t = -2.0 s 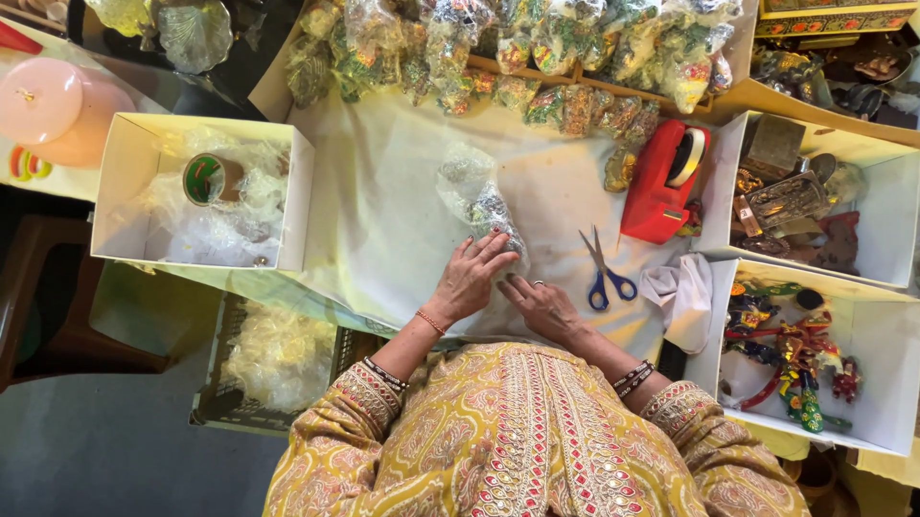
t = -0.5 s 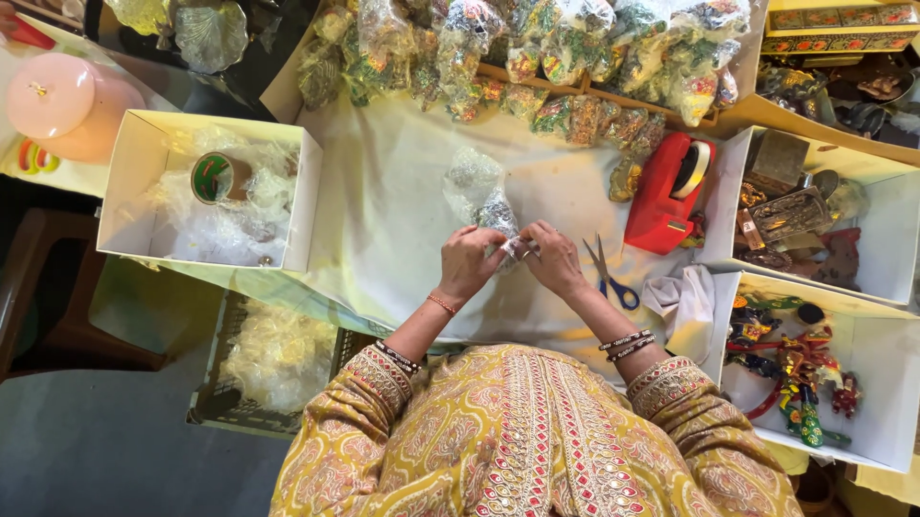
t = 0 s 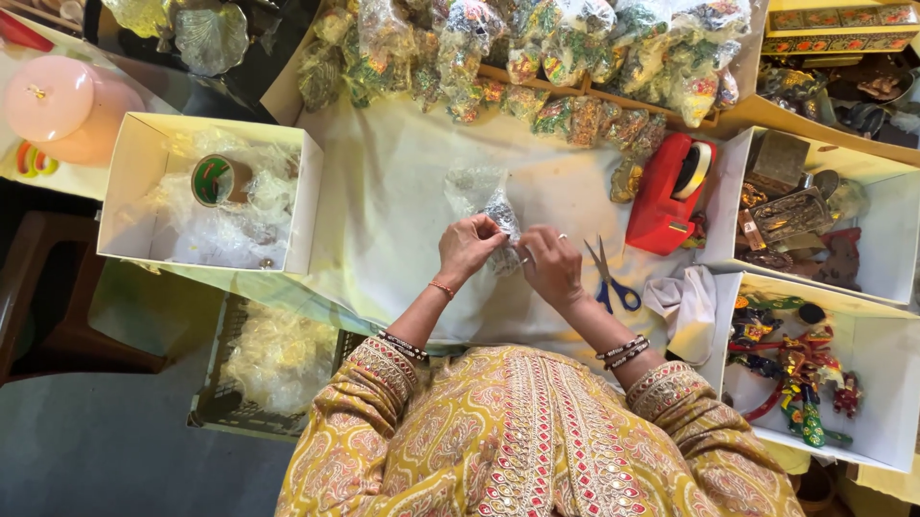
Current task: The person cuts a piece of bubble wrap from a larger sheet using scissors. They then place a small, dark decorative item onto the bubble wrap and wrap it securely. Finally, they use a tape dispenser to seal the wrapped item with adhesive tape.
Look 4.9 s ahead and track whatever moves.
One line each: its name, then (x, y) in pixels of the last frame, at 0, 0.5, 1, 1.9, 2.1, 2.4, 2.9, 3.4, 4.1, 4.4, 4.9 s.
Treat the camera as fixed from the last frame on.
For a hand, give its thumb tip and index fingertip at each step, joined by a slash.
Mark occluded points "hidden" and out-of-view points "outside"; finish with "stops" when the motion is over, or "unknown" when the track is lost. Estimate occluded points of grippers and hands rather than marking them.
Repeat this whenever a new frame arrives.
left hand: (504, 234)/(497, 234) (456, 192)/(440, 192) (432, 203)/(441, 207) (473, 219)/(442, 199) (463, 194)/(434, 189) (476, 179)/(464, 173) (504, 218)/(505, 214) (502, 246)/(503, 234) (461, 233)/(453, 218) (497, 250)/(499, 224) (507, 252)/(503, 237)
right hand: (519, 248)/(526, 240) (518, 255)/(509, 239) (518, 255)/(509, 238) (517, 255)/(507, 237) (516, 256)/(507, 238) (515, 255)/(506, 236) (521, 254)/(504, 236) (517, 253)/(508, 228) (517, 254)/(506, 238) (523, 254)/(507, 238) (527, 250)/(515, 234)

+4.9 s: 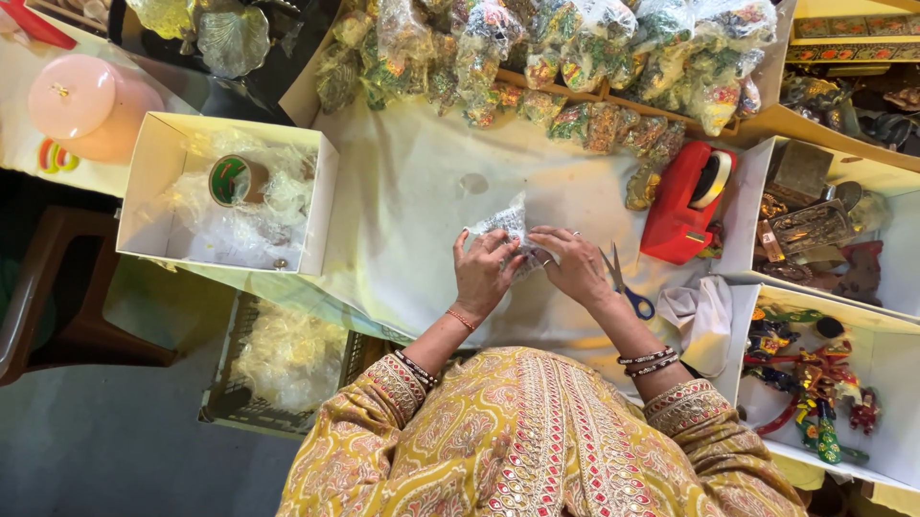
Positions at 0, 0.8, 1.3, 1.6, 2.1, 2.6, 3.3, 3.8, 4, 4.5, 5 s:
strip of clear adhesive tape: hidden hidden hidden (700, 222) (700, 220) (697, 232) (690, 243) (690, 245) (689, 248) (604, 253) (520, 241)
right hand: (541, 256)/(529, 239) (630, 230)/(631, 223) (700, 221)/(705, 229) (693, 224)/(694, 227) (696, 226)/(696, 228) (702, 234)/(699, 235) (692, 245)/(693, 247) (688, 247)/(689, 248) (688, 245)/(690, 249) (614, 258)/(612, 253) (522, 240)/(522, 241)

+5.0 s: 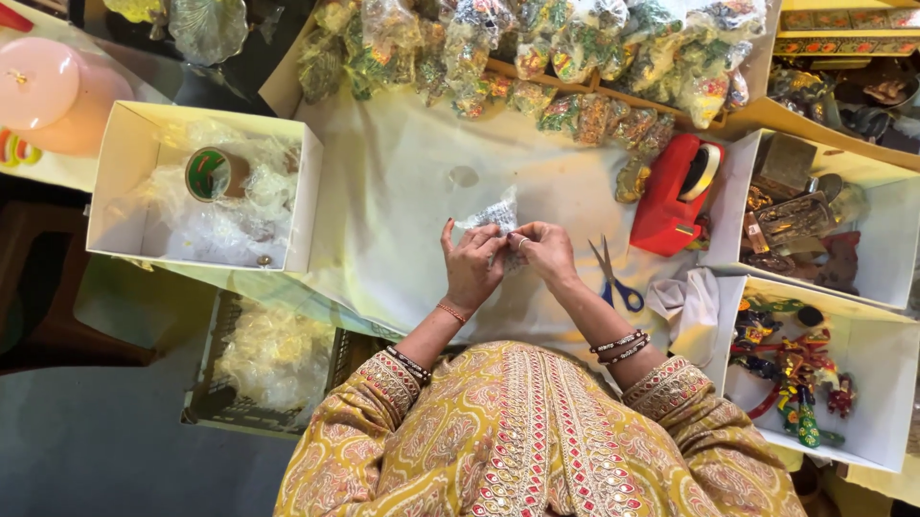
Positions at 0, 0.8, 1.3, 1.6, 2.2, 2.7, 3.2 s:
small dark ornament in bubble wrap: (500, 230) (502, 230) (502, 229) (500, 227) (503, 235) (507, 251) (504, 253)
left hand: (504, 247)/(504, 243) (504, 249)/(505, 241) (503, 250)/(505, 239) (501, 248)/(505, 237) (472, 210)/(465, 190) (468, 248)/(470, 254) (472, 276)/(465, 234)
right hand: (513, 234)/(512, 236) (512, 241)/(520, 238) (515, 245)/(527, 243) (524, 251)/(533, 245) (558, 267)/(559, 277) (543, 252)/(540, 243) (544, 264)/(543, 243)

